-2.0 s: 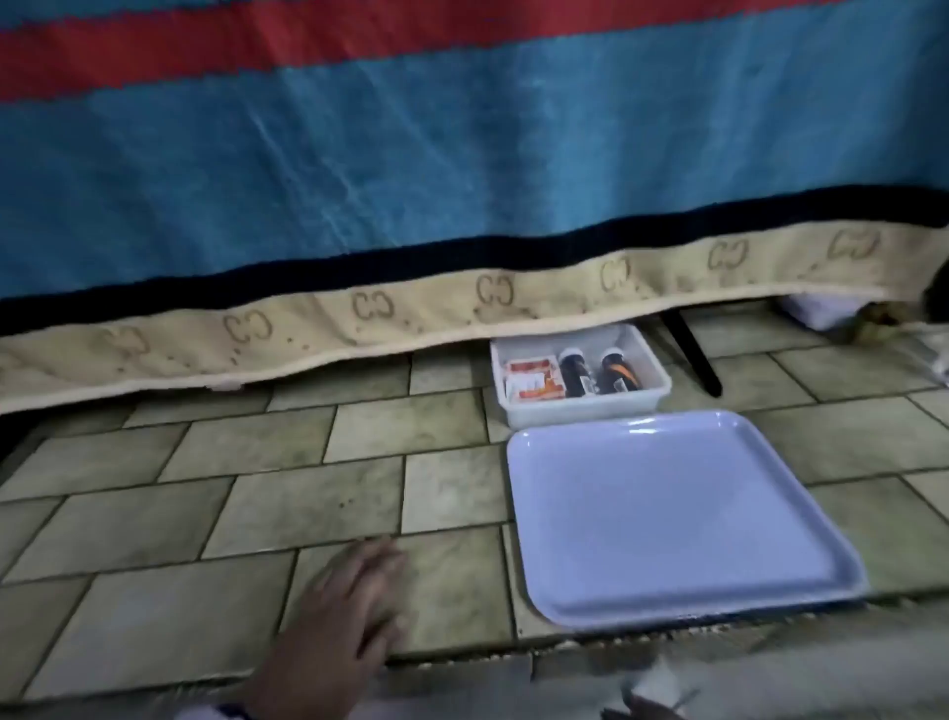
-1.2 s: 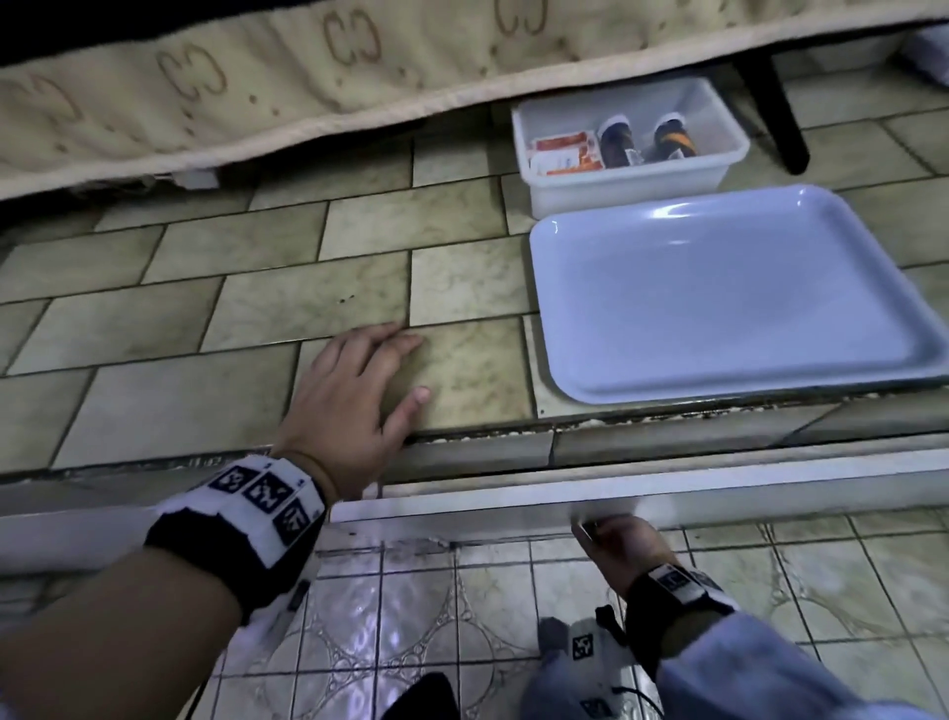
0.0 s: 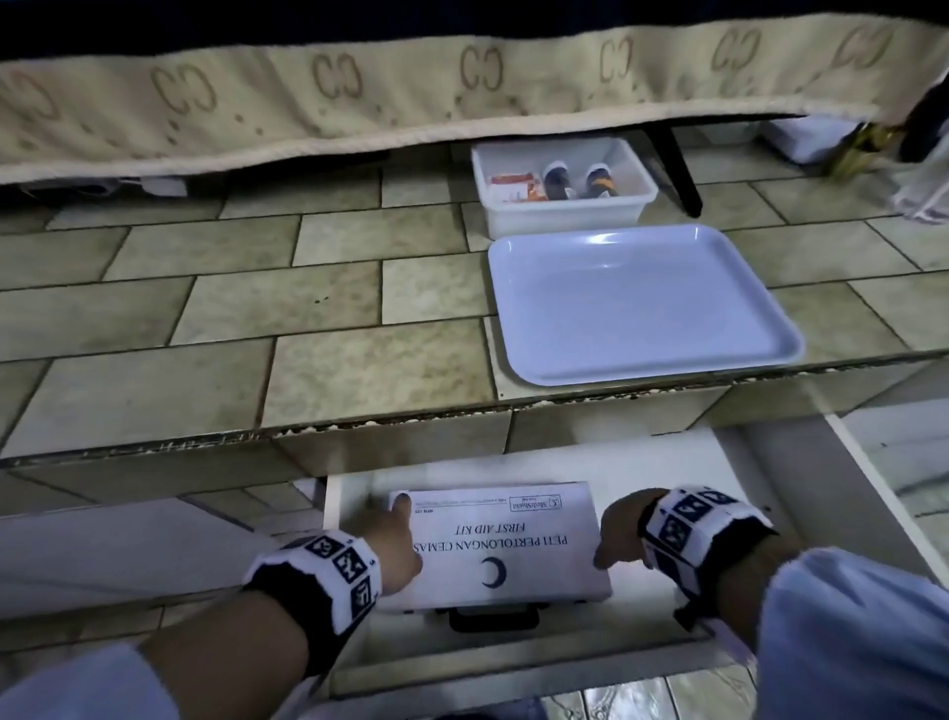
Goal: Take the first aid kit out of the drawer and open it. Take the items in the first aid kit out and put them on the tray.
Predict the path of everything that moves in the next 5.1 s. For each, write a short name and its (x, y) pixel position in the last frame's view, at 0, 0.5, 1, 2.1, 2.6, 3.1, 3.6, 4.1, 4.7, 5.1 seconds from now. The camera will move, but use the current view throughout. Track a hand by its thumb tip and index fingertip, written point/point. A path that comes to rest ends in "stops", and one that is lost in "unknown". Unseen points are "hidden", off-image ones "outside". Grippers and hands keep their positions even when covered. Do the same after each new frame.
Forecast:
white wooden drawer: (630, 594) (630, 594) (630, 594) (630, 594) (593, 553) (636, 454) hidden hidden hidden hidden
white first aid kit case: (495, 549) (500, 530) (401, 604) (270, 301) (270, 301) (270, 301) (269, 271) (315, 208) (309, 163) (314, 146)
left hand: (415, 550)/(401, 500) (436, 545)/(395, 499) (257, 583)/(188, 631) (337, 650)/(341, 638) outside/(352, 650) (249, 430)/(235, 426) (142, 318)/(170, 338) (218, 236)/(235, 258) (182, 156)/(182, 160) (229, 187)/(210, 175)
right hand: (597, 558)/(625, 565) (585, 517)/(624, 528) (524, 566)/(607, 574) (568, 612)/(588, 591) (610, 608)/(639, 600) (450, 497)/(455, 481) (391, 255)/(383, 279) (427, 213)/(415, 251) (427, 126)/(435, 133) (411, 55)/(442, 29)

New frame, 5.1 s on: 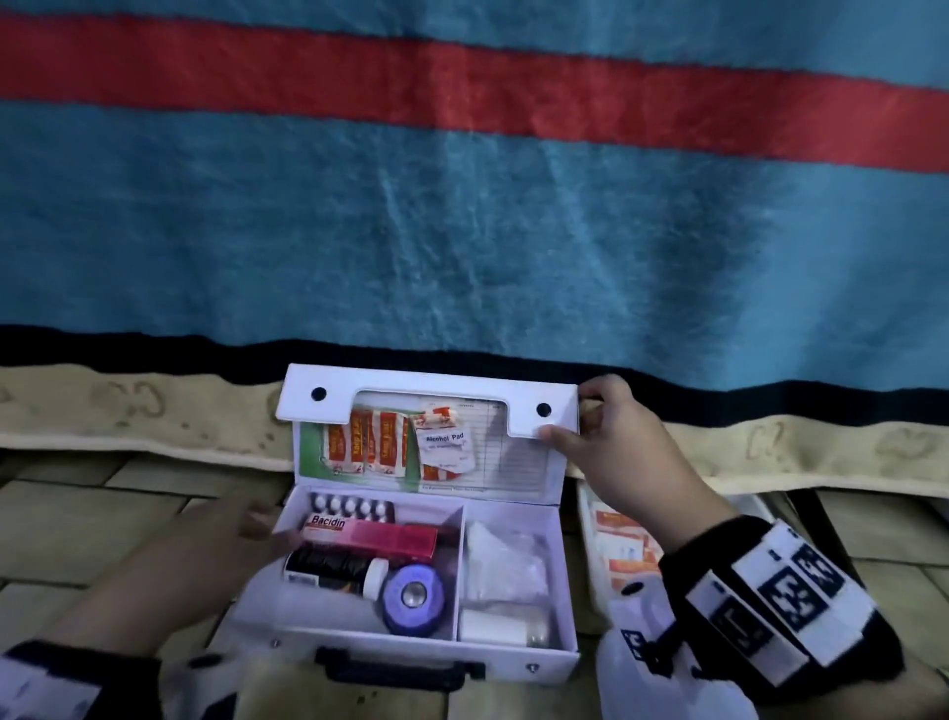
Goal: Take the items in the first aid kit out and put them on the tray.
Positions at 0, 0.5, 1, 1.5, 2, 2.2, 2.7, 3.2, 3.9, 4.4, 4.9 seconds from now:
white first aid kit case: (415, 534) (442, 529) (448, 524) stops
clear plastic container lid: (630, 542) (630, 542) (630, 542) (736, 554) outside outside hidden hidden hidden hidden hidden
white plastic container of supplies: (630, 549) (630, 549) (630, 549) (704, 577) (721, 572) (724, 576) (784, 541) (739, 568) (716, 566) stops
lavender tray: (682, 675) (682, 675) (682, 675) (682, 675) (682, 675) (682, 675) (682, 675) outside outside outside outside
left hand: (304, 534)/(287, 519) (286, 582)/(304, 508) (437, 562)/(446, 517) outside/(622, 698) (666, 640)/(682, 610) (665, 619)/(687, 613) (687, 593)/(729, 593) (665, 590)/(695, 597) (663, 604)/(667, 592) (581, 624)/(570, 583) (427, 659)/(420, 670)
right hand: (540, 424)/(577, 401) (582, 435)/(625, 462) (616, 569)/(612, 547) (685, 525)/(733, 568) outside outside outside/(941, 625) (867, 664)/(859, 668) (848, 650)/(910, 689) outside outside/(617, 677)

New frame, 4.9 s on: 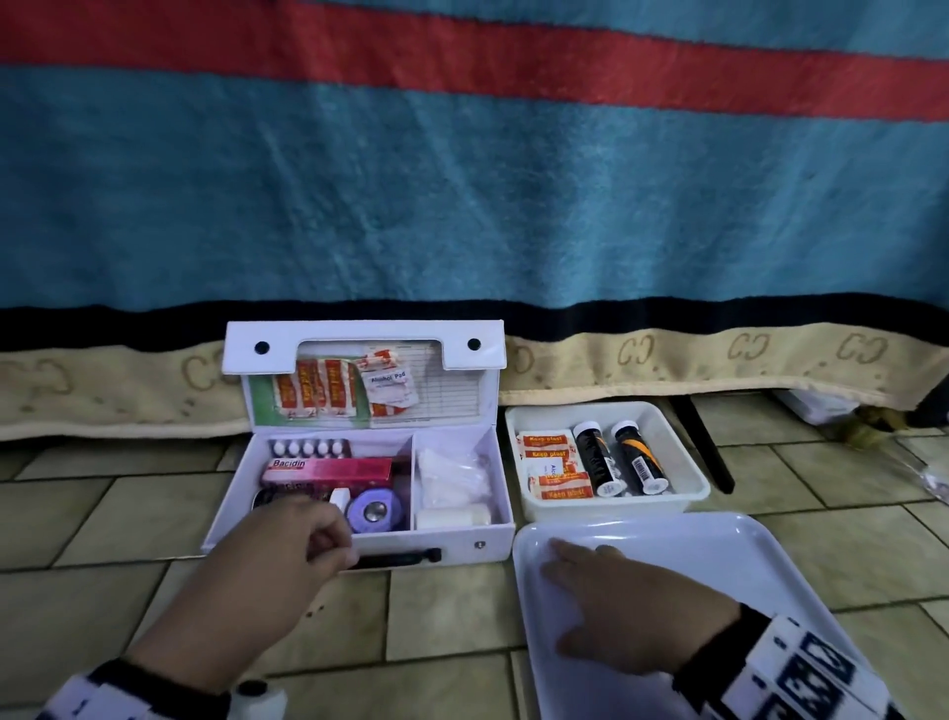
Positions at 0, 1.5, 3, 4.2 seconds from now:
purple tape roll: (375, 512) (574, 566) hidden (555, 575)
black tablet tube with white cap: (297, 497) (297, 497) (316, 496) (601, 537)
left hand: (360, 561)/(352, 566) (280, 562)/(269, 549) (266, 580)/(264, 559) (274, 580)/(260, 556)
right hand: (548, 634)/(529, 555) (567, 568)/(588, 575) (332, 506)/(347, 479) (501, 471)/(502, 459)

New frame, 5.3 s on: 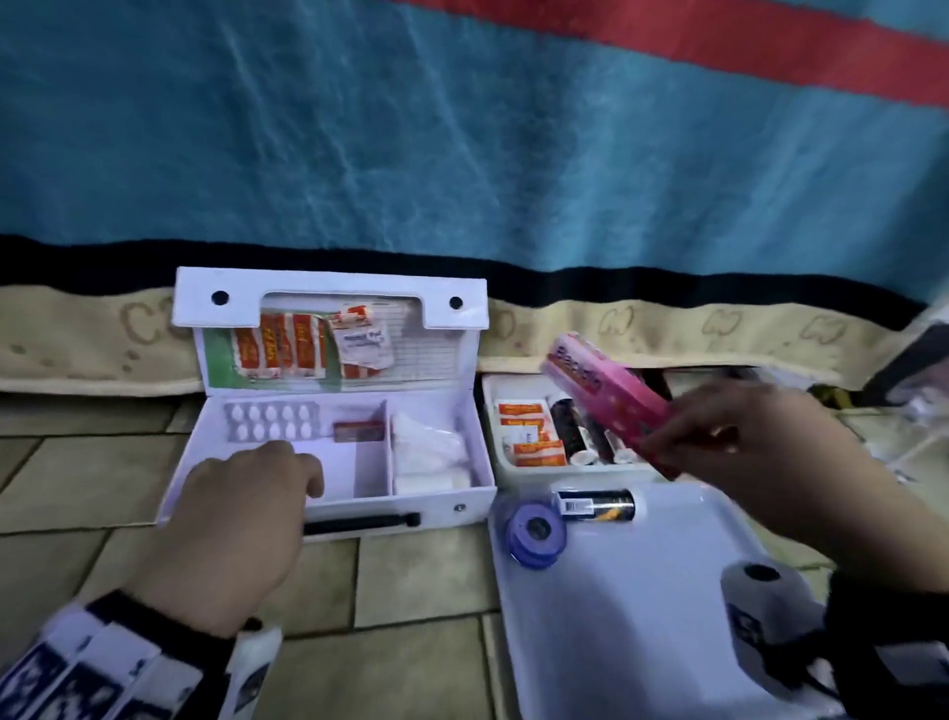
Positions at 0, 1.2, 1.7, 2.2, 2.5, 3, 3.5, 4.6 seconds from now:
pink Bacidin box: (611, 398) hidden hidden hidden (710, 529) stops
small reddish foil blister pack: (357, 430) (337, 431) (344, 416) (558, 515) (540, 519) hidden hidden (539, 519)
blister strip of white pills: (273, 422) (273, 422) (273, 422) (273, 422) (273, 422) (273, 422) (275, 462) (687, 513)
left hand: (287, 494)/(341, 474) (269, 493)/(239, 509) (267, 485)/(233, 504) (269, 493)/(233, 511) (269, 494)/(233, 513) (268, 485)/(241, 500) (260, 482)/(244, 497) (359, 486)/(354, 501)
right hand: (655, 465)/(643, 470) (351, 443)/(365, 440) (361, 430)/(376, 428) (573, 512)/(561, 501) (535, 484)/(537, 477) (294, 453)/(303, 420) (304, 491)/(303, 479) (715, 521)/(701, 519)

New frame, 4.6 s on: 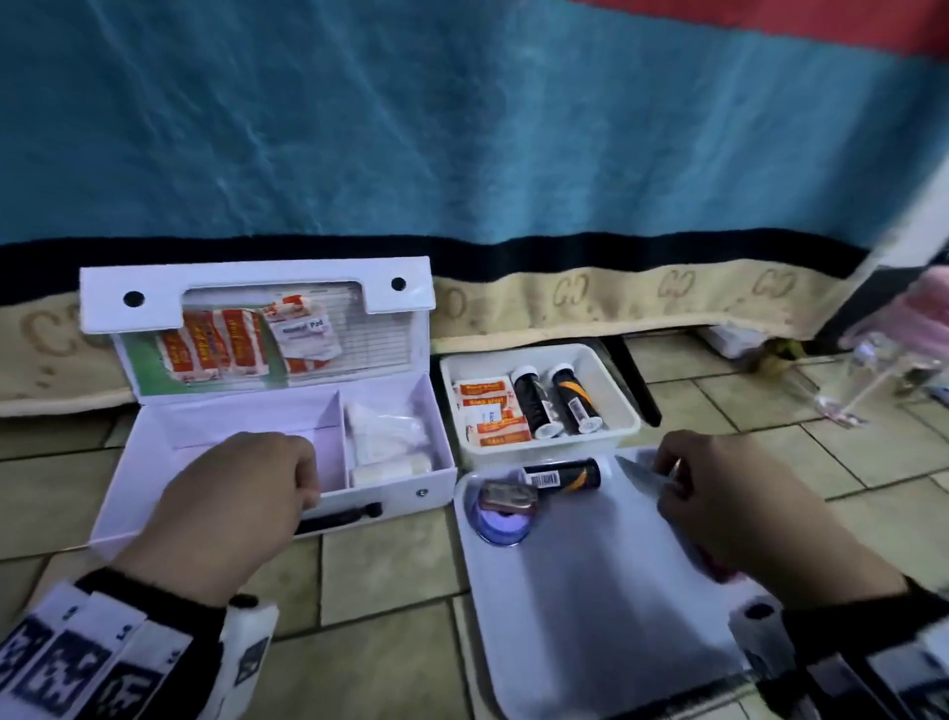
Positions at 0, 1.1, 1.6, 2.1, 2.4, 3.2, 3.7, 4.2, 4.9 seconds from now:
blister strip of white pills: (647, 477) hidden hidden (634, 508) stops
small white gauze roll: (372, 474) (372, 474) (366, 468) (507, 576) (511, 583) stops
plastic-wrapped bandage roll: hidden hidden hidden (400, 467) (400, 467) (433, 386) (570, 560) (555, 576) (555, 576)
clear packet of white cotton: (385, 432) (385, 432) (385, 432) (385, 432) (385, 432) (385, 432) (385, 432) (385, 432) (427, 357)
left hand: (313, 484)/(306, 500) (245, 504)/(235, 515) stops
right hand: (674, 482)/(660, 481) (387, 465)/(387, 460) (383, 458)/(387, 448) (516, 573)/(535, 592) (480, 500)/(503, 517) (436, 433)/(423, 424) (561, 603)/(542, 591) (502, 498)/(492, 499) (434, 398)/(460, 396)

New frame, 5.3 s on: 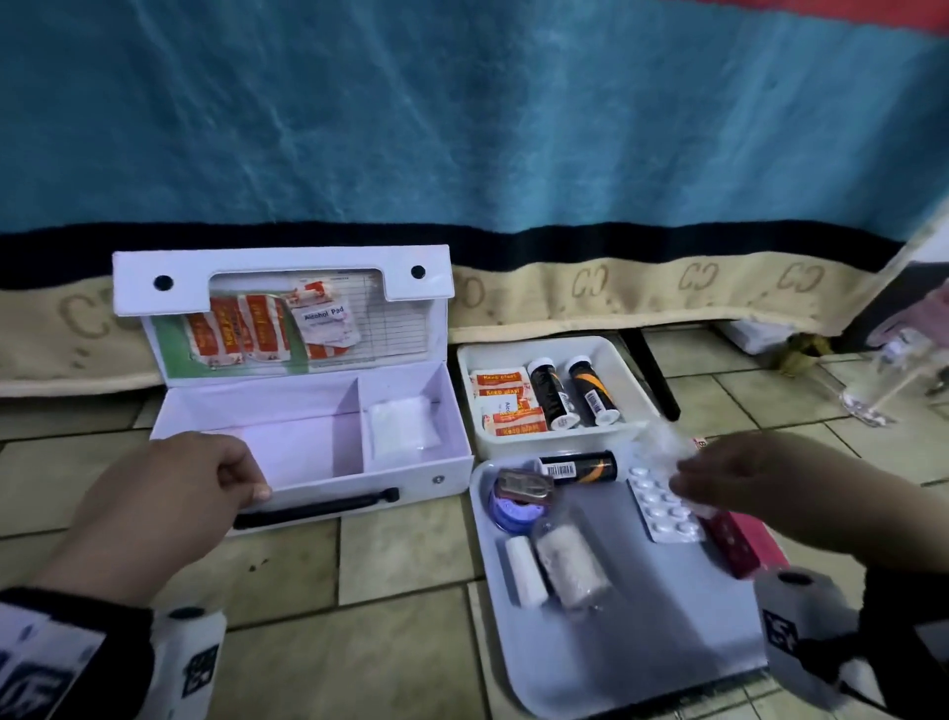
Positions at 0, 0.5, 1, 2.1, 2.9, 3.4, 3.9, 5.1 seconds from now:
white first aid kit case: (300, 393) (301, 393) (307, 390) (299, 391) (310, 390) (319, 390) (321, 391) (405, 388)
clear packet of white cotton: (667, 453) hidden hidden (657, 475) hidden hidden hidden hidden
white gauze pad packet: (403, 428) (403, 428) (391, 422) (616, 529) stops
orange adhesive plasters: (319, 319) (319, 319) (319, 319) (319, 319) (319, 319) (319, 319) (314, 323) (644, 476)
white alcohol pad sachet: (326, 324) (326, 324) (326, 324) (326, 324) (326, 324) (326, 324) (320, 332) (722, 516)
left hand: (264, 494)/(254, 505) (267, 475)/(257, 493) (265, 471)/(253, 487) (260, 491)/(253, 506) (264, 474)/(252, 492) (262, 464)/(252, 479) (264, 460)/(254, 474) (649, 499)/(670, 487)
right hand: (659, 483)/(681, 495) (533, 446)/(529, 411) (344, 463)/(410, 450) (606, 557)/(601, 555) (369, 427)/(361, 351) (365, 291)/(331, 260) (329, 307)/(316, 297) (736, 523)/(735, 492)

